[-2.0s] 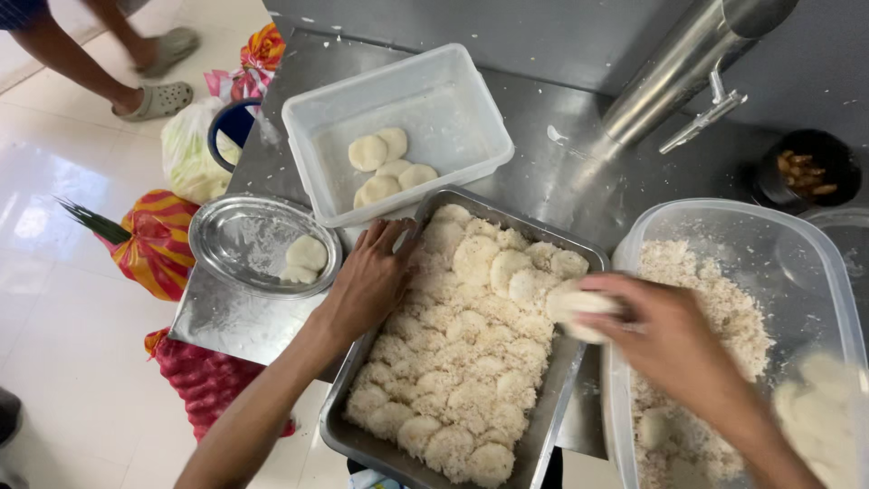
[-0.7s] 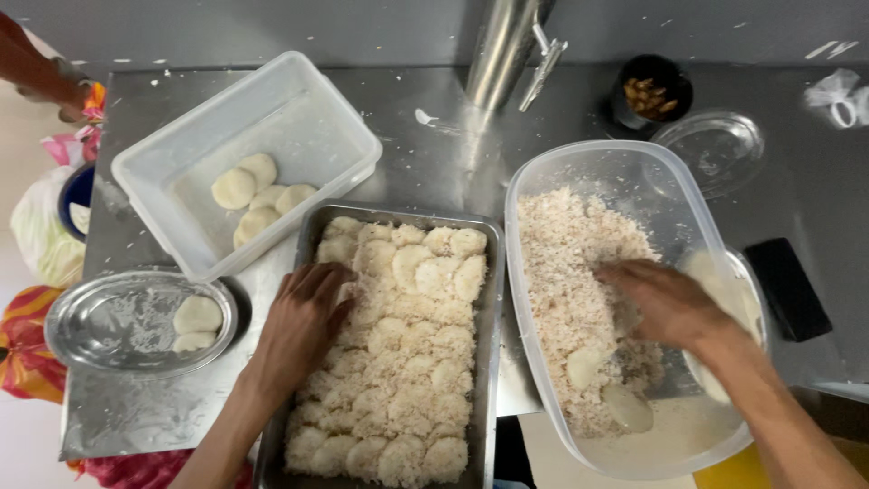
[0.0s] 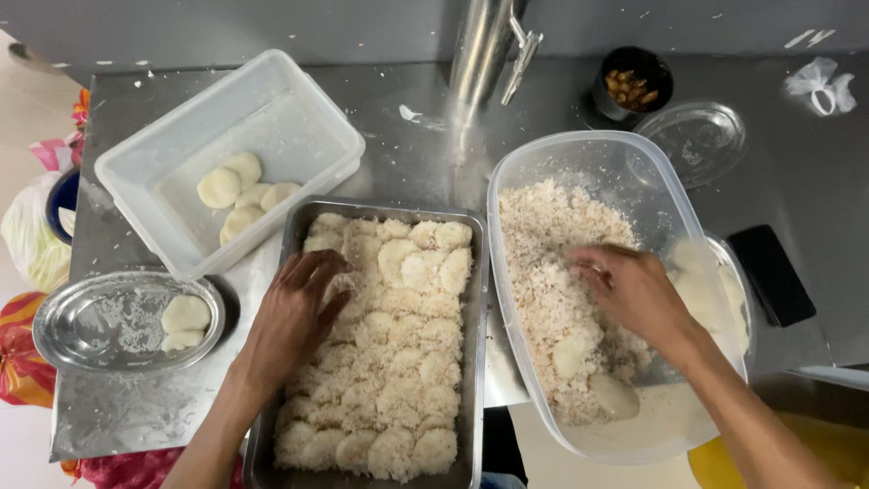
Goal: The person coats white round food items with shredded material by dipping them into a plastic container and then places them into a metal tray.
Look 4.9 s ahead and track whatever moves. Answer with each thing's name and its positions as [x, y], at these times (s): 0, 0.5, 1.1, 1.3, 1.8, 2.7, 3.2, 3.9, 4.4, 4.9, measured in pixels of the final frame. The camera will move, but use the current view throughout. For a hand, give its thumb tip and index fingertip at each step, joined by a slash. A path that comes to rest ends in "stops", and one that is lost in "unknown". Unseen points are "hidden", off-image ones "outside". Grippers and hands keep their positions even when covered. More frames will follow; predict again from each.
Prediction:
white round rice cake: [584, 272] [557, 266] [543, 285] [554, 300] [530, 268] [385, 305] stops
white round rice cake: [572, 355] [572, 355] [572, 355] [572, 355] [572, 355] [565, 348] [561, 345] [552, 255] [556, 259] [584, 248]
left hand: [350, 299]/[346, 271] [342, 294]/[341, 263] [353, 290]/[349, 261] [352, 290]/[348, 261] [352, 288]/[350, 260] [351, 314]/[348, 288] [378, 302]/[374, 275] [374, 292]/[370, 260] [365, 295]/[364, 262] [371, 293]/[371, 260]
right hand: [575, 294]/[562, 264] [568, 298]/[556, 264] [548, 306]/[547, 265] [545, 305]/[541, 280] [538, 281]/[535, 243] [472, 247]/[462, 229] [557, 380]/[532, 316] [552, 284]/[548, 229] [564, 286]/[584, 253] [597, 262]/[582, 231]

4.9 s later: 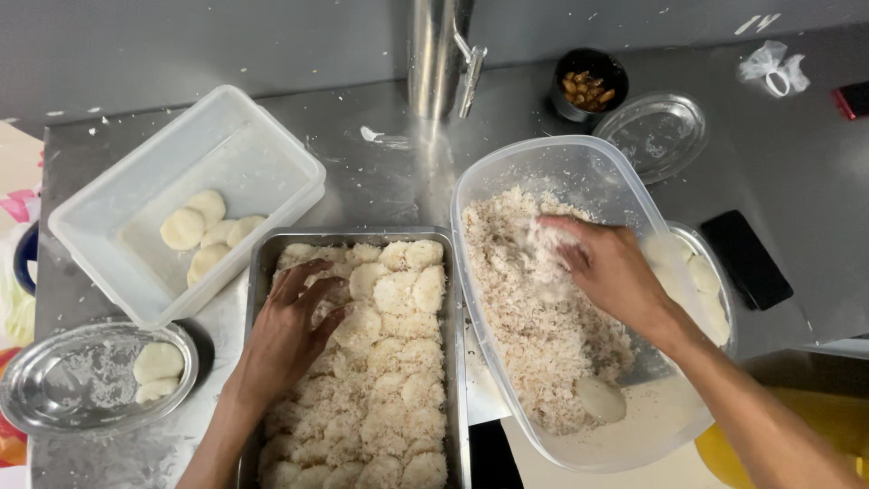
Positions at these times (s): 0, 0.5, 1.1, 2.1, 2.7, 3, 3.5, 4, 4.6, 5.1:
white round rice cake: [550, 244] [511, 235] [545, 305] [379, 340] [401, 335] [402, 331] stops
white round rice cake: [600, 399] [600, 399] [600, 399] [600, 399] [600, 399] [600, 399] [599, 390] [551, 303] [527, 304] [546, 314]
white round rice cake: [574, 258] [574, 258] [574, 258] [574, 258] [587, 276] [561, 280] [545, 270] [545, 270] hidden hidden
left hand: [340, 314]/[336, 280] [331, 316]/[329, 283] [330, 325]/[324, 300] [344, 346]/[341, 323] [401, 333]/[416, 329] [376, 315]/[401, 301] [377, 324]/[395, 311] [371, 324]/[384, 299] [336, 313]/[348, 284] [324, 312]/[331, 277]
right hand: [563, 258]/[546, 228] [519, 257]/[504, 240] [540, 316]/[536, 291] [553, 242]/[542, 222] [589, 296]/[579, 262] [563, 299]/[559, 278] [597, 394]/[598, 377] [570, 348]/[566, 298] [547, 349]/[540, 292] [556, 324]/[543, 290]

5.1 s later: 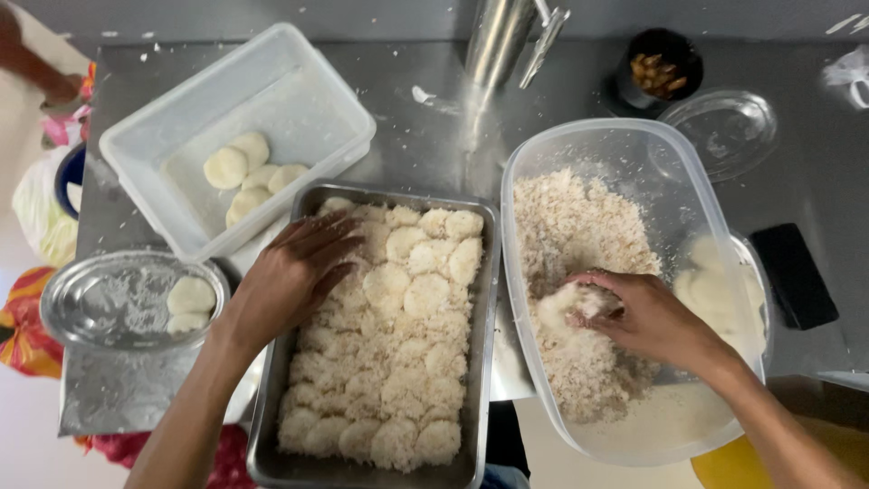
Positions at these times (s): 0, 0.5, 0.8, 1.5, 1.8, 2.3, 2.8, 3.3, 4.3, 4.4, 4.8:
white round rice cake: [573, 304] [586, 294] [607, 285] [594, 284] [597, 308] [475, 311] [439, 285] [445, 290] [456, 299] stops
left hand: [350, 273]/[361, 239] [356, 270]/[363, 236] [356, 277]/[364, 242] [349, 275]/[359, 241] [319, 270]/[328, 235] [338, 283]/[344, 257] [412, 311]/[416, 286] [396, 303]/[397, 271] [425, 371]/[414, 315] [423, 353]/[414, 305] [454, 311]/[438, 281]
right hand: [583, 316]/[574, 280] [580, 325]/[562, 281] [592, 331]/[615, 295] [593, 298]/[605, 256] [584, 317]/[595, 288] [480, 325]/[466, 302] [475, 280]/[459, 281] [492, 271]/[461, 267] [601, 339]/[592, 304] [603, 343]/[594, 309] [592, 333]/[589, 304]

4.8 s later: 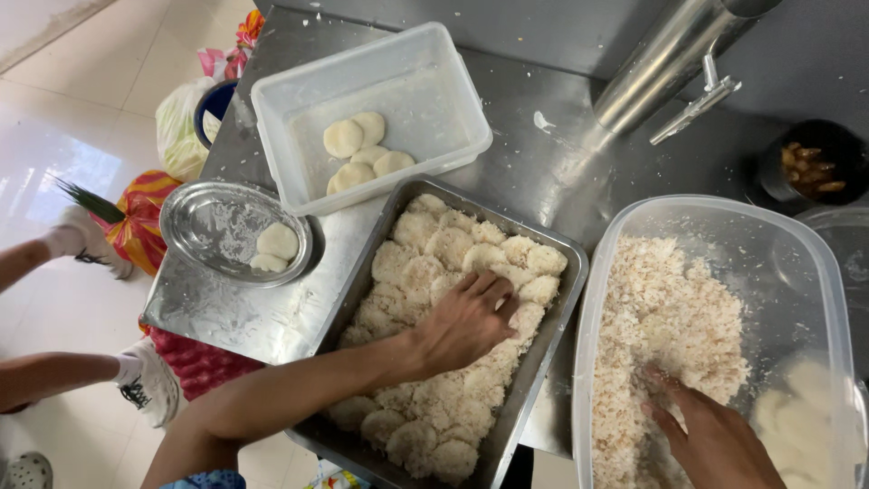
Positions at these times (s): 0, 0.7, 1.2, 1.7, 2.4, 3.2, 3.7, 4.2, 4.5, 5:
clump of white rice cakes: [353, 134] [353, 134] [353, 142] [362, 125] [361, 133] [342, 121] [477, 155] [706, 330] [688, 322] [699, 313]
left hand: [518, 333]/[510, 298] [487, 299]/[502, 285] [361, 160]/[353, 133] [382, 153]/[352, 114] [374, 158]/[350, 127] [346, 126]/[332, 101] [488, 156]/[479, 132] [731, 332]/[719, 316] [712, 331]/[704, 282] [689, 321]/[703, 321]
right hand: [652, 403]/[656, 373] [660, 408]/[664, 376] [668, 388]/[673, 365] [707, 397]/[715, 378] [682, 379]/[708, 353] [702, 397]/[723, 364] [722, 403]/[744, 369] [711, 381]/[735, 351] [712, 367]/[717, 331] [751, 357]/[736, 325]

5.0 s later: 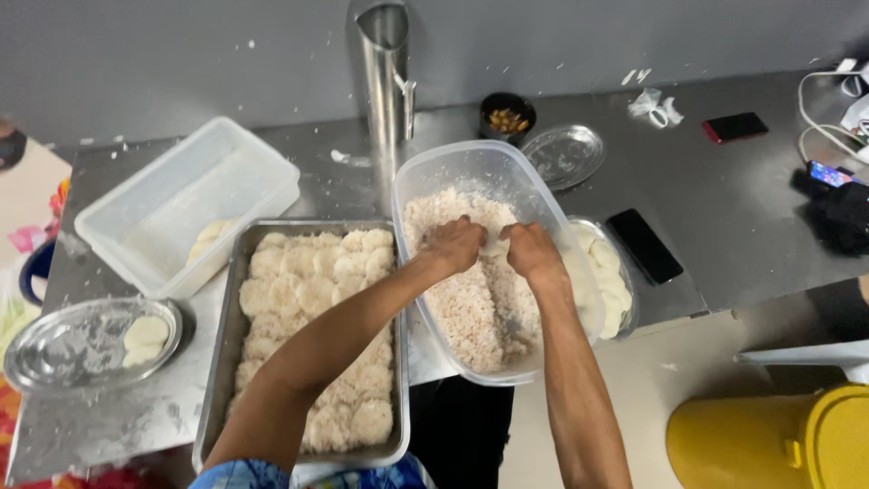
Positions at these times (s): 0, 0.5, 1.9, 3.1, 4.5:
left hand: [471, 244]/[482, 241] [475, 247]/[475, 241] [481, 256]/[485, 238] stops
right hand: [519, 248]/[502, 234] [516, 250]/[503, 236] [514, 270]/[515, 247] [518, 281]/[520, 266] [492, 310]/[502, 293]

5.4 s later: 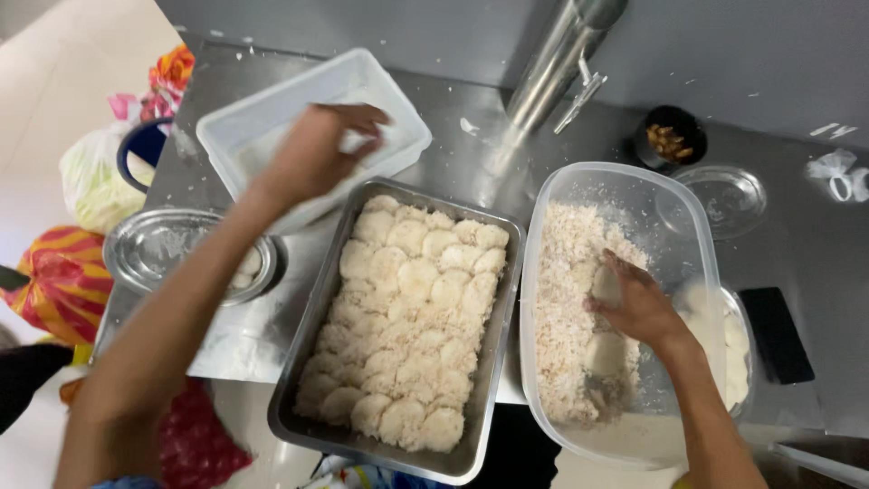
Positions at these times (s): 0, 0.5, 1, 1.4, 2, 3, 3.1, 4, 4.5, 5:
clump of white rice cakes: [336, 165] [336, 165] [336, 181] [344, 185] [334, 172] [568, 247] [573, 246] [576, 233] [652, 249] hidden
left hand: [379, 144]/[389, 127] [286, 156]/[286, 136] [334, 203]/[325, 161] [338, 203]/[323, 184] [336, 185]/[328, 174] [554, 224]/[566, 204] [552, 221]/[582, 206] [579, 220]/[572, 215] [598, 225]/[605, 220] [489, 159]/[497, 139]
right hand: [586, 305]/[609, 255] [582, 288]/[577, 262] [629, 278]/[634, 248] [627, 270]/[632, 245] [619, 257]/[625, 231] [634, 263]/[640, 241] [628, 264]/[632, 244] [578, 231]/[571, 232] [669, 258]/[655, 240] [615, 276]/[620, 276]

